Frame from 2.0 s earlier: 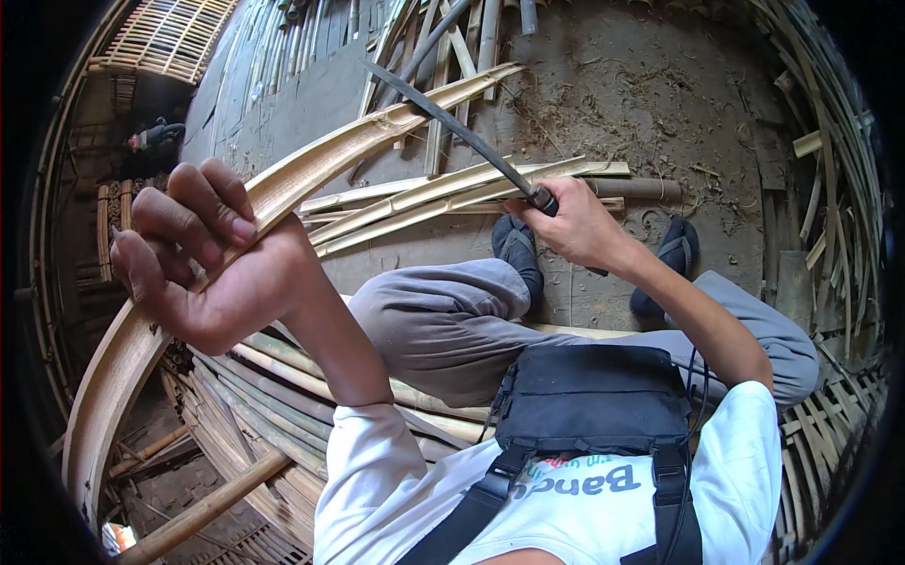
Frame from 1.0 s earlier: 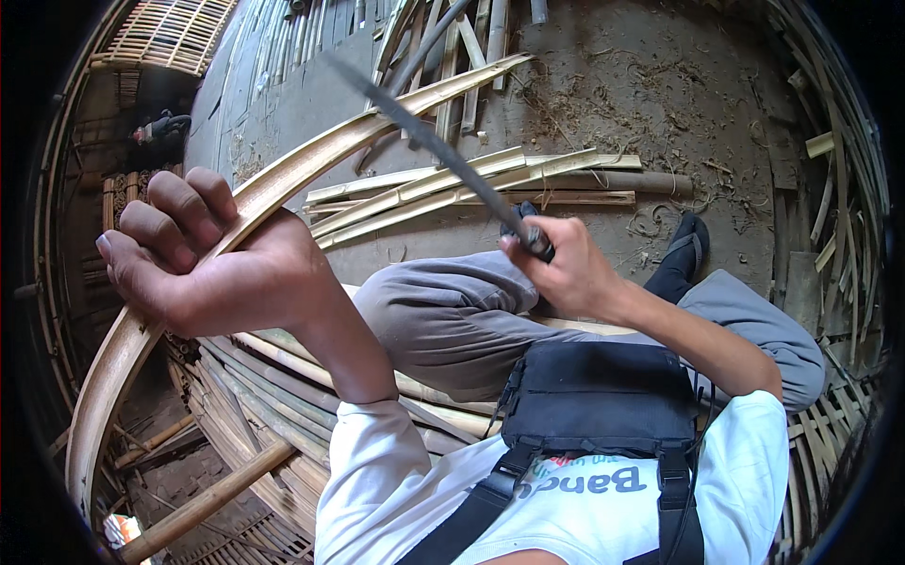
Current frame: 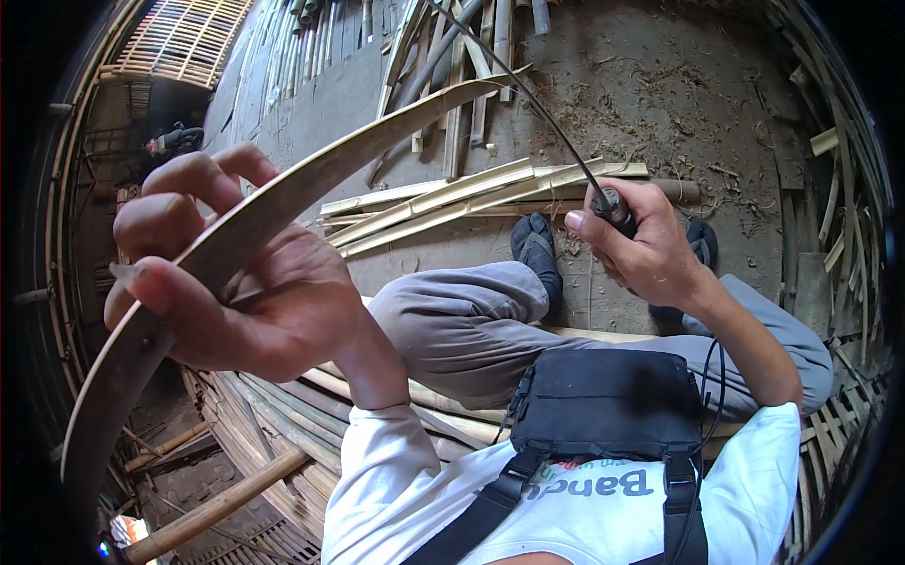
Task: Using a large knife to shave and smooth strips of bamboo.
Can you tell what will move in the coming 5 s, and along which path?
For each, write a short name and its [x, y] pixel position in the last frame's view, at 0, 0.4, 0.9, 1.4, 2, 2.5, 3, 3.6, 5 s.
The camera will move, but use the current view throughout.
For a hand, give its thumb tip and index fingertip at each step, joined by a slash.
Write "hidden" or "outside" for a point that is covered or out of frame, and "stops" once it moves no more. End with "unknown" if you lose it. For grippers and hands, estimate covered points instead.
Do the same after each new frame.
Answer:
large knife with dark handle: [549, 121] [466, 179] [535, 141] [532, 140] [469, 166] [461, 175] [471, 161] [459, 165] [493, 155]
long split bamboo strip: [290, 195] [333, 201] [330, 213] [320, 213] [315, 218] [309, 231] [321, 213] [321, 219] [351, 194]
left hand: [128, 312]/[187, 265] [104, 339]/[212, 326] [143, 293]/[224, 346] [134, 298]/[205, 319] [154, 283]/[229, 330] [150, 321]/[213, 344] [179, 292]/[224, 318] [196, 294]/[235, 314] [221, 315]/[256, 322]
right hand: [566, 223]/[594, 239] [549, 272]/[571, 274] [560, 229]/[573, 240] [553, 172]/[546, 186] [510, 199]/[511, 241] [505, 200]/[509, 241] [502, 199]/[509, 245] [492, 202]/[500, 250] [528, 239]/[540, 240]

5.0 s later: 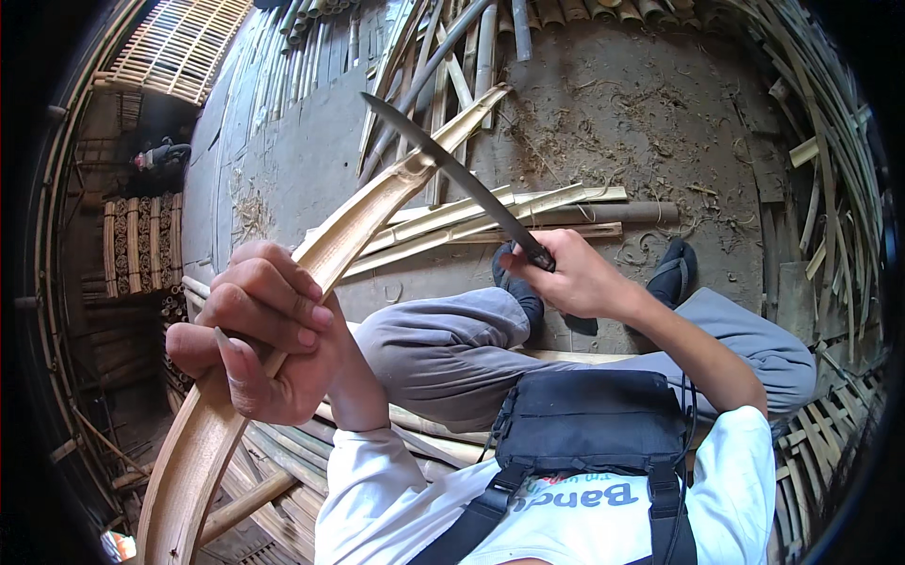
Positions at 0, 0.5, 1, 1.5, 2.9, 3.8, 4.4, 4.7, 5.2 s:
large knife with dark handle: [474, 188] [464, 179] [474, 174] [548, 153] hidden [621, 118] hidden hidden [344, 160]
long split bamboo strip: [339, 240] [332, 231] [350, 218] [339, 224] [295, 256] [190, 376] [596, 31] hidden [318, 186]
left hand: [223, 353]/[254, 358] [214, 360]/[224, 358] [164, 377]/[182, 375] [158, 365]/[172, 371] [148, 366]/[140, 334] [177, 398]/[170, 368] [496, 316]/[485, 296] [457, 368]/[468, 348] [109, 308]/[125, 218]
right hand: [508, 270]/[520, 270] [515, 232]/[520, 232] [528, 208]/[529, 208] [550, 185]/[553, 189] [584, 182]/[593, 176] [616, 101]/[606, 121] unknown

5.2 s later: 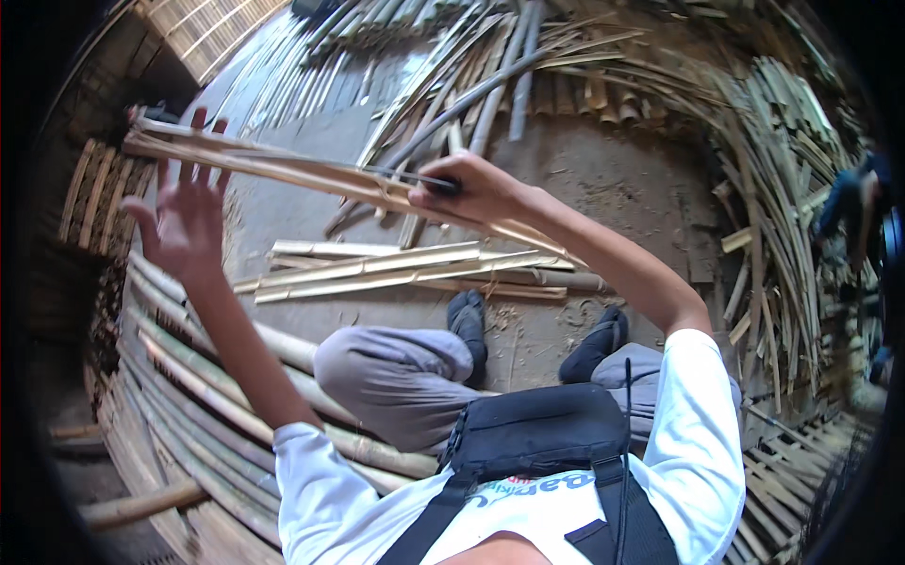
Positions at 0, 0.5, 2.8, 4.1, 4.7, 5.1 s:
large knife with dark handle: [389, 174] [476, 205] [366, 180] [386, 298] [469, 312] [481, 242]
long split bamboo strip: [361, 186] [351, 248] [337, 284] [365, 241] [347, 243] [363, 242]
left hand: [126, 203]/[173, 133] [213, 334]/[228, 359] [239, 359]/[269, 332] [215, 344]/[248, 329] [214, 326]/[253, 305] [215, 336]/[254, 322]
right hand: [414, 198]/[439, 202] [526, 216]/[527, 210] [360, 300]/[388, 279] [495, 369]/[505, 346] [573, 363]/[580, 346] [535, 306]/[551, 306]

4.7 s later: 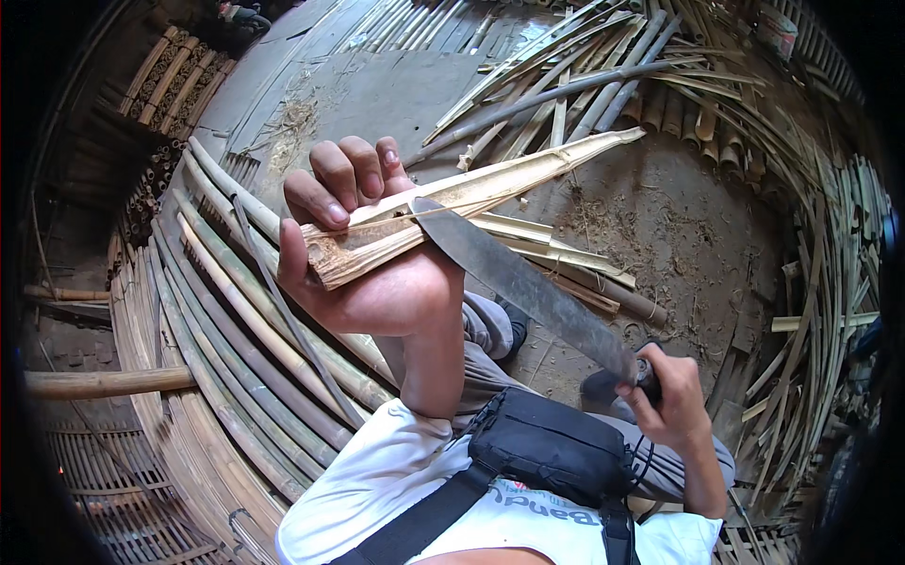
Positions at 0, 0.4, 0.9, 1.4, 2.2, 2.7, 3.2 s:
large knife with dark handle: [544, 299] [577, 232] [521, 273] [613, 267] [580, 261] [603, 254] [592, 262]
long split bamboo strip: [474, 191] [488, 195] [516, 196] [547, 224] [527, 250] [555, 268] [552, 269]
left hand: [278, 236]/[332, 224] [275, 249]/[326, 243] [315, 282]/[364, 263] [391, 351]/[405, 319] [403, 347]/[383, 308] [434, 392]/[436, 356] [425, 391]/[432, 361]
right hand: [624, 388]/[638, 374] [606, 316]/[620, 322] [605, 365]/[619, 357] [677, 341]/[687, 356] [646, 283]/[651, 352] [664, 250]/[689, 322] [650, 263]/[668, 332]

